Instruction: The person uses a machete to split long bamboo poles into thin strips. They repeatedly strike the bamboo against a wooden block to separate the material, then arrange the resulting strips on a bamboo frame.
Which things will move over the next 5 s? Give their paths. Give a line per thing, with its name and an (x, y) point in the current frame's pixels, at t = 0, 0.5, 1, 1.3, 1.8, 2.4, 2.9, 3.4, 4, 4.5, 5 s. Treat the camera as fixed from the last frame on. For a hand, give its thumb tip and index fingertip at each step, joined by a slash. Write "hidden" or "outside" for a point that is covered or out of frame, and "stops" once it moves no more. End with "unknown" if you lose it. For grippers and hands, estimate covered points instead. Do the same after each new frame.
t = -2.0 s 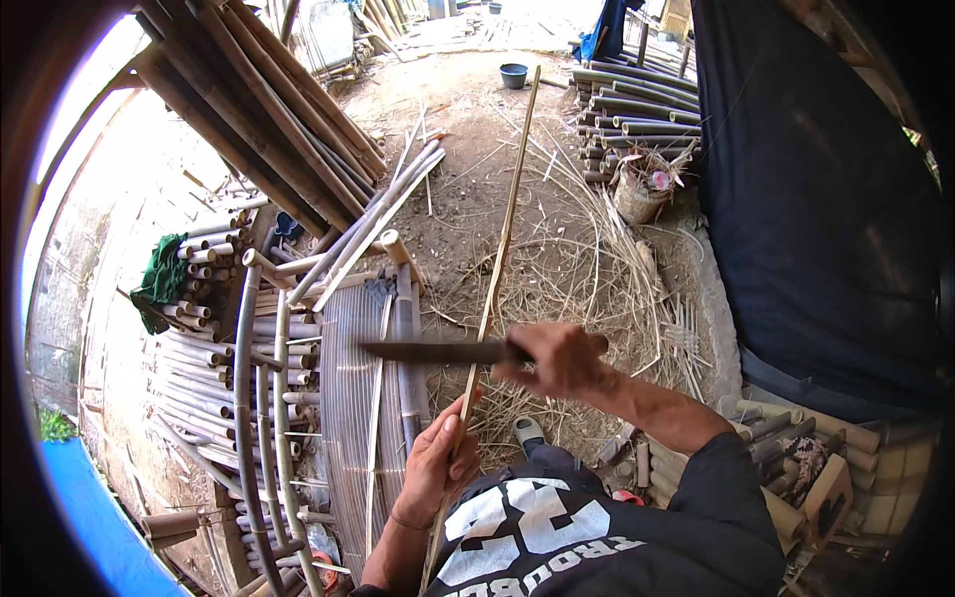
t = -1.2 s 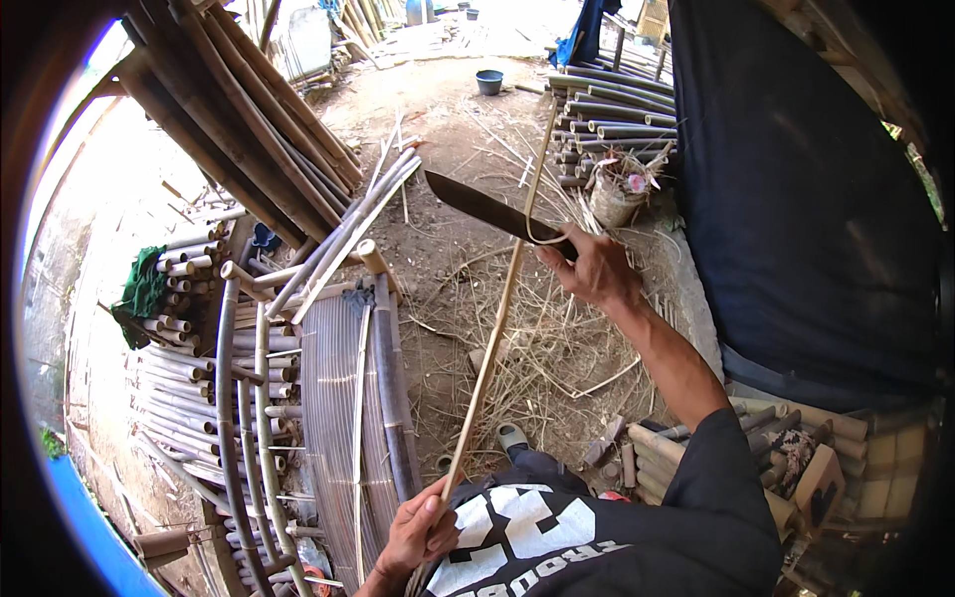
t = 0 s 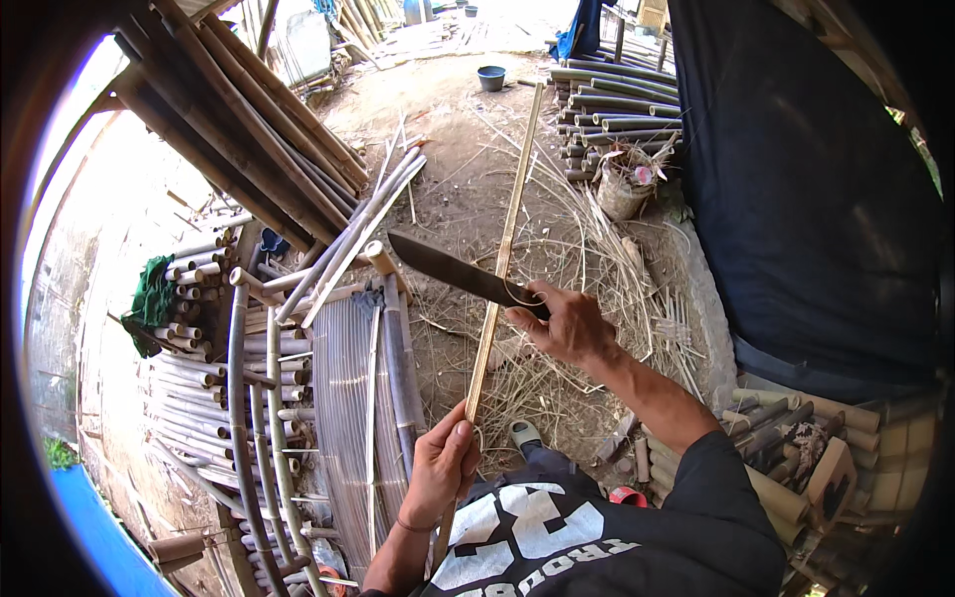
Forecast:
machete with wooden handle: (492, 288) (527, 247) (584, 179) (674, 156) (482, 283) (525, 189) (466, 350) (549, 192) (586, 163) (479, 313) (520, 247)
long thin bamboo strip: (489, 321) (508, 331) (528, 340) (511, 344) (351, 218) (478, 293) (459, 311) (507, 301) (485, 290) (473, 299) (489, 293)
left hand: (465, 423)/(476, 398) (472, 461)/(480, 433) (460, 533)/(472, 513) (421, 544)/(437, 537) (349, 206)/(348, 198) (441, 442)/(437, 419) (454, 395)/(462, 391) (459, 491)/(462, 481) (443, 478)/(448, 466) (462, 407)/(468, 385) (455, 477)/(463, 455)
right hand: (508, 320)/(532, 311) (540, 289)/(556, 292) (601, 205)/(610, 212) (668, 156)/(661, 180) (466, 292)/(459, 311) (501, 202)/(507, 219) (485, 360)/(513, 345) (563, 215)/(584, 225) (601, 192)/(614, 201) (499, 345)/(526, 339) (539, 275)/(560, 272)

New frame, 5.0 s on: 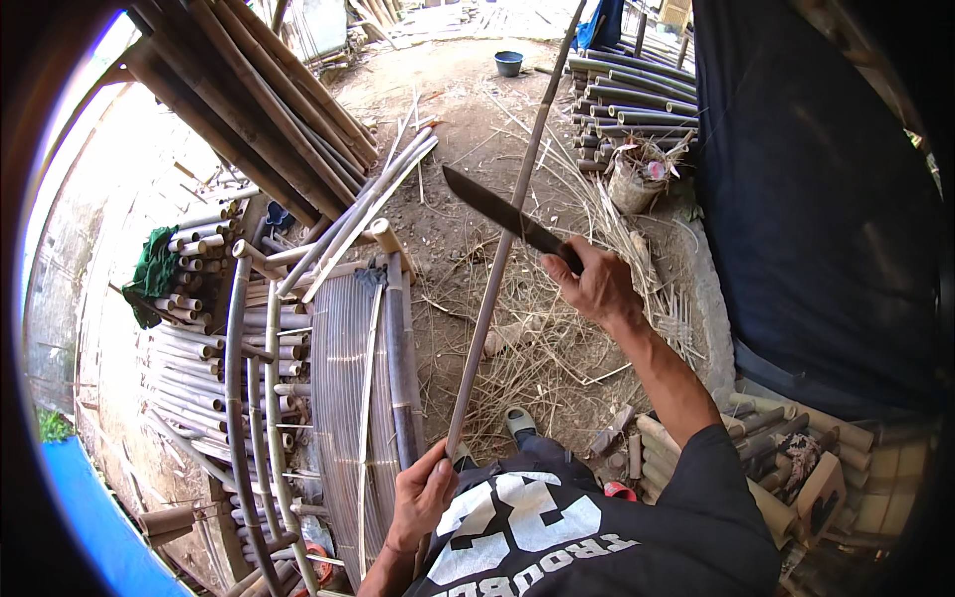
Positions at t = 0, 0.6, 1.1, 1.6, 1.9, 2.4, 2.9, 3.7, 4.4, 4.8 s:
machete with wooden handle: (530, 231) (545, 223) (471, 335) (533, 235) (613, 198) (464, 374) (518, 275) (653, 189) (473, 296) (581, 169)
long thin bamboo strip: (495, 276) (485, 293) (473, 295) (494, 314) (484, 357) (476, 292) (504, 301) (578, 311) (479, 268) (531, 296)
left hand: (449, 464)/(458, 441) (440, 460)/(455, 427) (436, 400)/(462, 370) (416, 510)/(444, 487) (400, 541)/(430, 525) (446, 388)/(469, 377) (447, 462)/(470, 447) (427, 546)/(439, 539) (462, 359)/(480, 346) (445, 486)/(461, 476)
right hand: (547, 262)/(569, 260) (567, 261)/(580, 266) (489, 360)/(521, 334) (550, 268)/(578, 271) (604, 209)/(621, 223) (483, 391)/(516, 366) (540, 309)/(565, 302) (641, 187)/(616, 200) (493, 317)/(523, 298) (591, 213)/(602, 218)

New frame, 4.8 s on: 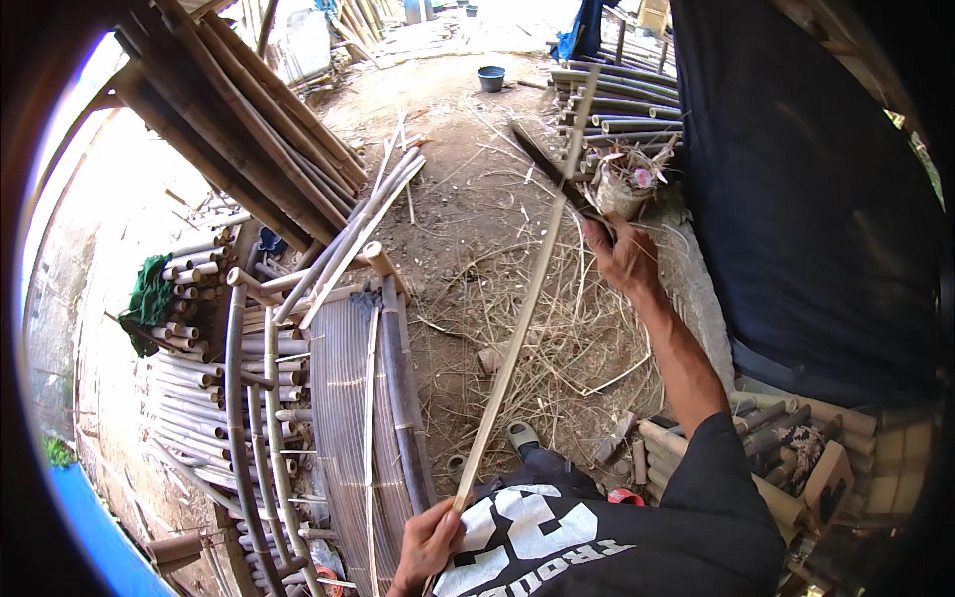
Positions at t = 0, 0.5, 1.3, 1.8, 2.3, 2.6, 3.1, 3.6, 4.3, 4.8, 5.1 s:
machete with wooden handle: (567, 188) (529, 270) (470, 374) (534, 271) (570, 232) (641, 182) (543, 259) (460, 395) (479, 338) (526, 258) (556, 208)
long thin bamboo strip: (525, 316) (513, 316) (478, 320) (515, 338) (535, 346) (519, 383) (509, 352) (446, 347) (469, 349) (488, 335) (507, 345)
left hand: (453, 506)/(468, 495) (424, 537)/(431, 554) (470, 398)/(476, 393) (471, 497)/(474, 482) (439, 559)/(449, 549) (431, 553)/(440, 541) (471, 464)/(489, 452) (447, 429)/(451, 418) (463, 461)/(461, 439) (446, 523)/(448, 507) (432, 555)/(439, 549)
right hand: (579, 231)/(590, 234) (565, 279)/(579, 259) (487, 395)/(518, 368) (553, 300)/(576, 301) (589, 273)/(608, 269) (644, 216)/(645, 228) (517, 273)/(521, 289) (479, 402)/(509, 383) (500, 359)/(529, 349) (549, 280)/(573, 279) (580, 240)/(598, 245)

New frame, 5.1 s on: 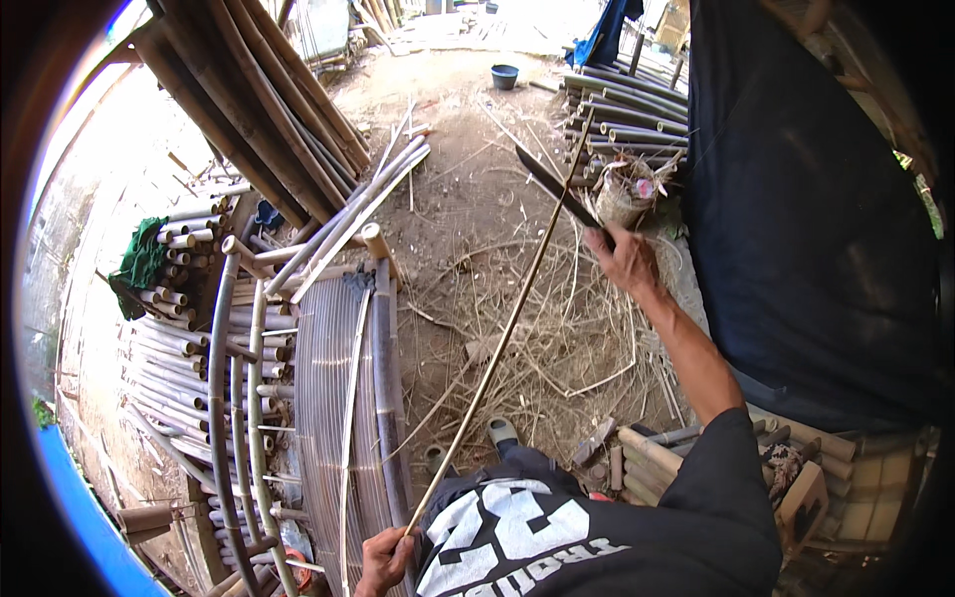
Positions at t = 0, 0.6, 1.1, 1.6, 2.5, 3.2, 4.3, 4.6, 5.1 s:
machete with wooden handle: (571, 203) (662, 161) (489, 293) (485, 281) (591, 158) (538, 237) (590, 181) (651, 145) (527, 268)
long thin bamboo strip: (507, 331) (542, 350) (475, 300) (472, 308) (525, 291) (515, 298) (537, 321) (531, 336) (502, 328)
left hand: (411, 538)/(418, 532) (392, 549)/(398, 549) (444, 382)/(458, 365) (449, 388)/(459, 365) (383, 488)/(446, 478) (488, 373)/(494, 341) (486, 447)/(491, 419) (472, 471)/(478, 445) (472, 430)/(470, 412)
right hand: (591, 236)/(607, 245) (678, 184)/(686, 200) (511, 323)/(530, 318) (492, 327)/(516, 326) (612, 202)/(618, 198) (558, 279)/(569, 277) (603, 219)/(607, 230) (661, 168)/(650, 189) (544, 294)/(565, 300)

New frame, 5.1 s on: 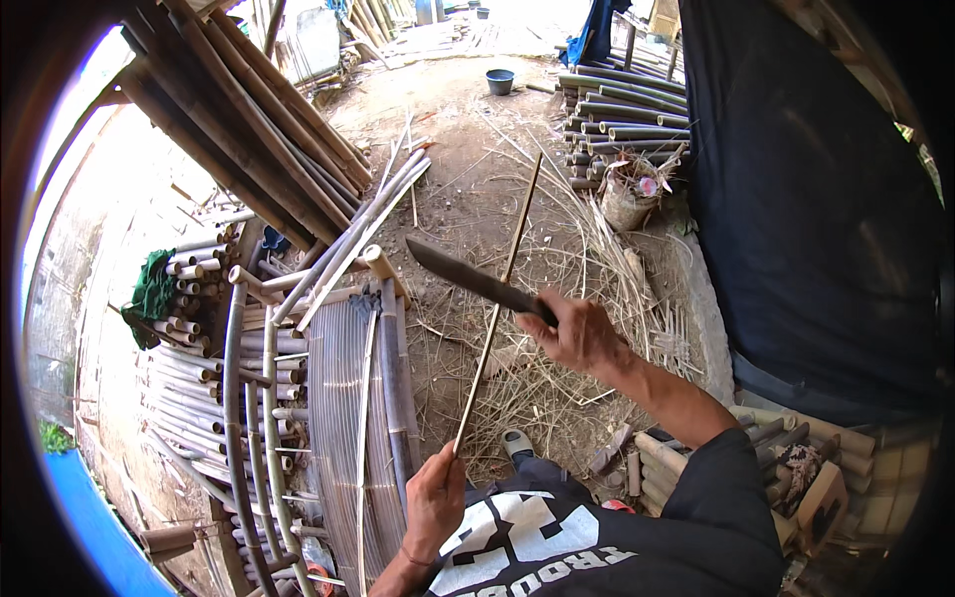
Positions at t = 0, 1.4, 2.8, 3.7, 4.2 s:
machete with wooden handle: (504, 294) (472, 391) (537, 260) (527, 234) (453, 114)
long thin bamboo strip: (483, 358) (473, 340) (509, 356) (453, 430) (353, 447)
left hand: (459, 461)/(456, 443) (447, 434)/(472, 408) (491, 465)/(510, 480) (416, 487)/(421, 484) (312, 465)/(326, 480)
right hand: (522, 321)/(549, 323) (492, 395)/(516, 365) (551, 297)/(566, 299) (528, 213)/(516, 229) (431, 121)/(442, 136)

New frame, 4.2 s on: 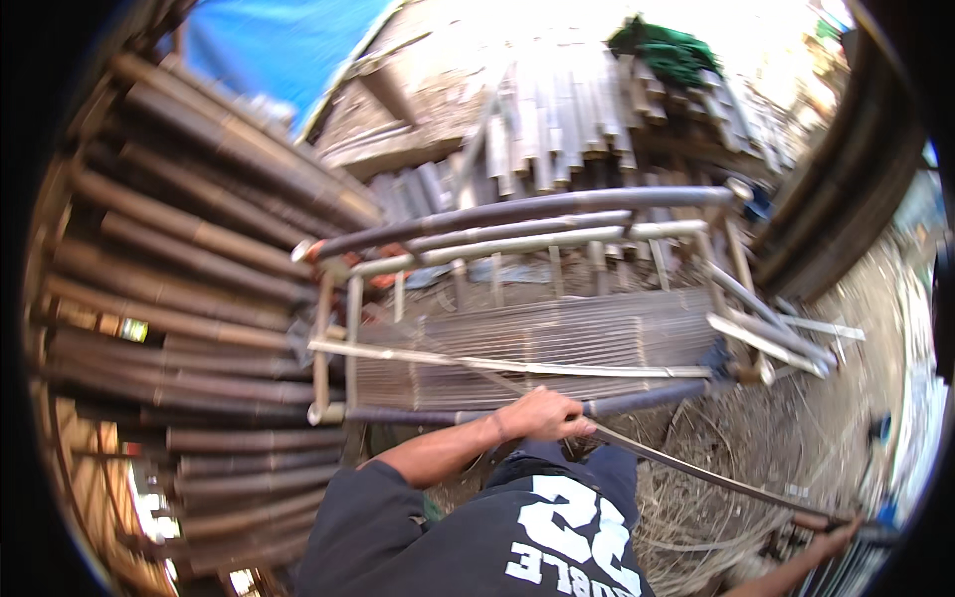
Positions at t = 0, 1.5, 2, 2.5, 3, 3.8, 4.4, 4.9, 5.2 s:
machete with wooden handle: (858, 527) (727, 398) (670, 526) (665, 504) (660, 499) (633, 536) (683, 468) (722, 572) hidden
long thin bamboo strip: (597, 430) (580, 279) (569, 313) (569, 318) (573, 314) (572, 308) hidden hidden hidden
long bamboo strip, pale on one side: (500, 364) (500, 364) (500, 364) (500, 364) (500, 364) (556, 391) (673, 453) (746, 541) hidden
left hand: (591, 429)/(566, 424) (587, 267)/(564, 280) (593, 292)/(572, 304) (592, 297)/(569, 310) (599, 298)/(593, 298) (548, 386)/(547, 377) (603, 458)/(585, 451) unknown
right hand: (861, 509)/(850, 507) (716, 400)/(723, 400) (664, 526)/(667, 534) (657, 509)/(655, 519) (653, 507)/(649, 514) (625, 538)/(627, 548) (679, 466)/(676, 448) (720, 569)/(714, 550) unknown

